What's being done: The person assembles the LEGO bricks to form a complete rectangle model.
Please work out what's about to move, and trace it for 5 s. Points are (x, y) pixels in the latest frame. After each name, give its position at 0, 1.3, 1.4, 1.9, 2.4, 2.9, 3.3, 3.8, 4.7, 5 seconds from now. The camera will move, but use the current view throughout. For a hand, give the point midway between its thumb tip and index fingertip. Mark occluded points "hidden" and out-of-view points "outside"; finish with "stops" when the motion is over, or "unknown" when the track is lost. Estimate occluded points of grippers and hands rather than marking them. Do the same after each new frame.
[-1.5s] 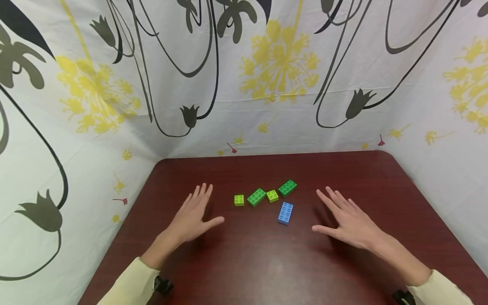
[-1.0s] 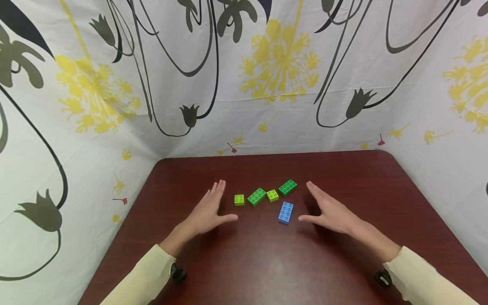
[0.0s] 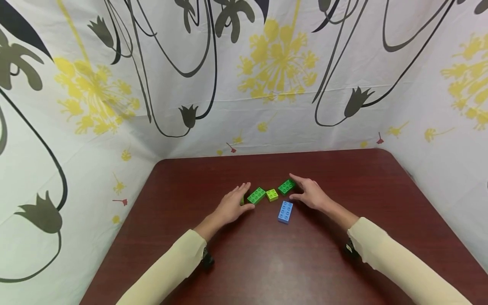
light green 2x4 LEGO brick: (256, 196) (255, 192) (254, 191) (251, 192) (250, 202) (253, 216) (254, 224) (255, 229) stops
dark green 2x4 LEGO brick: (287, 186) (284, 187) (285, 186) (285, 187) (281, 200) (278, 215) (279, 223) (277, 230) stops
left hand: (257, 194) (256, 193) (255, 192) (251, 193) (250, 204) (253, 217) (254, 225) (255, 230) stops
right hand: (294, 185) (293, 185) (294, 184) (294, 186) (290, 200) (288, 215) (288, 223) (286, 229) stops

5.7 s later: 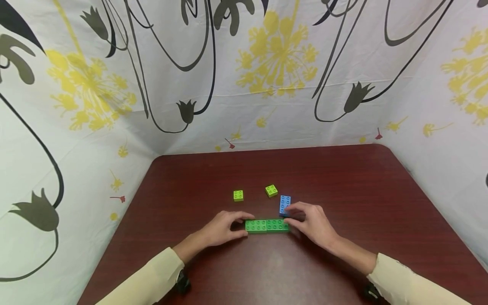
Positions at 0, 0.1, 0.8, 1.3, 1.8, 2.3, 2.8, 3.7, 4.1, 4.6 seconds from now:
blue 2x4 LEGO brick: (284, 205) (284, 205) (284, 204) (282, 201) (280, 201) (272, 206) (266, 218) stops
right hand: (289, 216) (290, 212) (287, 203) (287, 201) (288, 200) (281, 206) (276, 218) (275, 222) stops

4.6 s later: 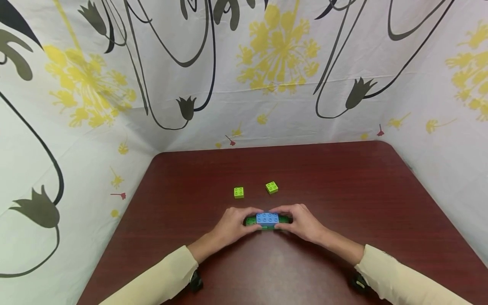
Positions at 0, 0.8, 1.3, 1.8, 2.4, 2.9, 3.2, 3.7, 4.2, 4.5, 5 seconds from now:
left hand: (267, 220) (269, 219) (269, 214) (269, 214) (270, 215) (270, 215) (266, 210) (246, 186) (244, 189) stops
right hand: (276, 220) (275, 220) (275, 214) (275, 215) (276, 216) (275, 215) (275, 215) (275, 216) (274, 215) (270, 212) (267, 214)

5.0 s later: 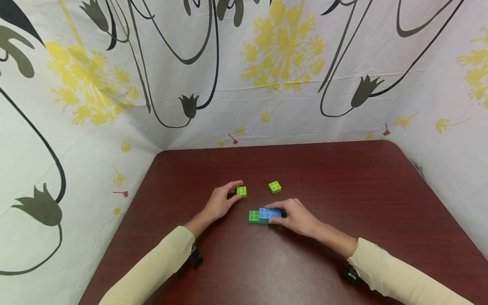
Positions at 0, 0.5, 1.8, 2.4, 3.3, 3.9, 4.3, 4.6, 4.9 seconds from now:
lime 2x2 LEGO brick: (242, 191) (242, 193) (253, 213) stops
left hand: (246, 189) (246, 191) (258, 211) (260, 213) stops
right hand: (271, 214) (271, 215) (271, 214) (271, 215) (271, 214) (270, 214) (275, 192) (276, 183) (276, 184)

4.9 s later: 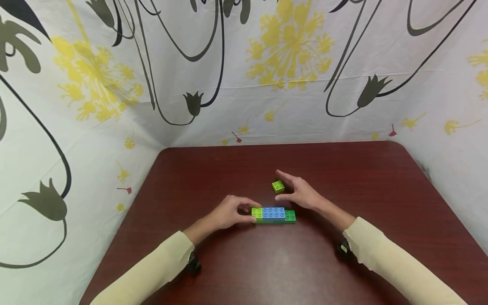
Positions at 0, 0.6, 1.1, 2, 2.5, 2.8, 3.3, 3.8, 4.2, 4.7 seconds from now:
lime 2x2 LEGO brick: (278, 186) (278, 186) (278, 187) (276, 191) (281, 195) (287, 199) (290, 209) (290, 212) stops
right hand: (280, 184) (281, 185) (281, 186) (280, 191) (285, 195) (289, 198) (293, 208) (292, 213) stops

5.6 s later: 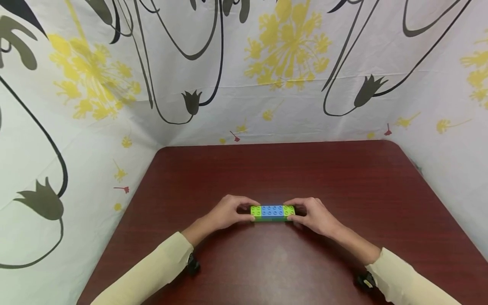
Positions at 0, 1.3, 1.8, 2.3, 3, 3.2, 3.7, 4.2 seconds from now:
light green 2x4 LEGO brick: (262, 219) (263, 218) (264, 205) (264, 193) (266, 188) stops
dark green 2x4 LEGO brick: (283, 219) (285, 217) (285, 204) (284, 192) (286, 187) stops
blue 2x4 LEGO brick: (272, 211) (273, 209) (274, 195) (273, 183) (275, 181) stops
lime 2x2 LEGO brick: (256, 211) (257, 210) (257, 196) (258, 184) (260, 181) stops
lime 2x2 LEGO brick: (289, 211) (290, 209) (290, 194) (289, 182) (289, 179) stops
left hand: (262, 213) (262, 210) (261, 196) (260, 183) (263, 181) stops
right hand: (290, 212) (294, 209) (296, 194) (296, 183) stops

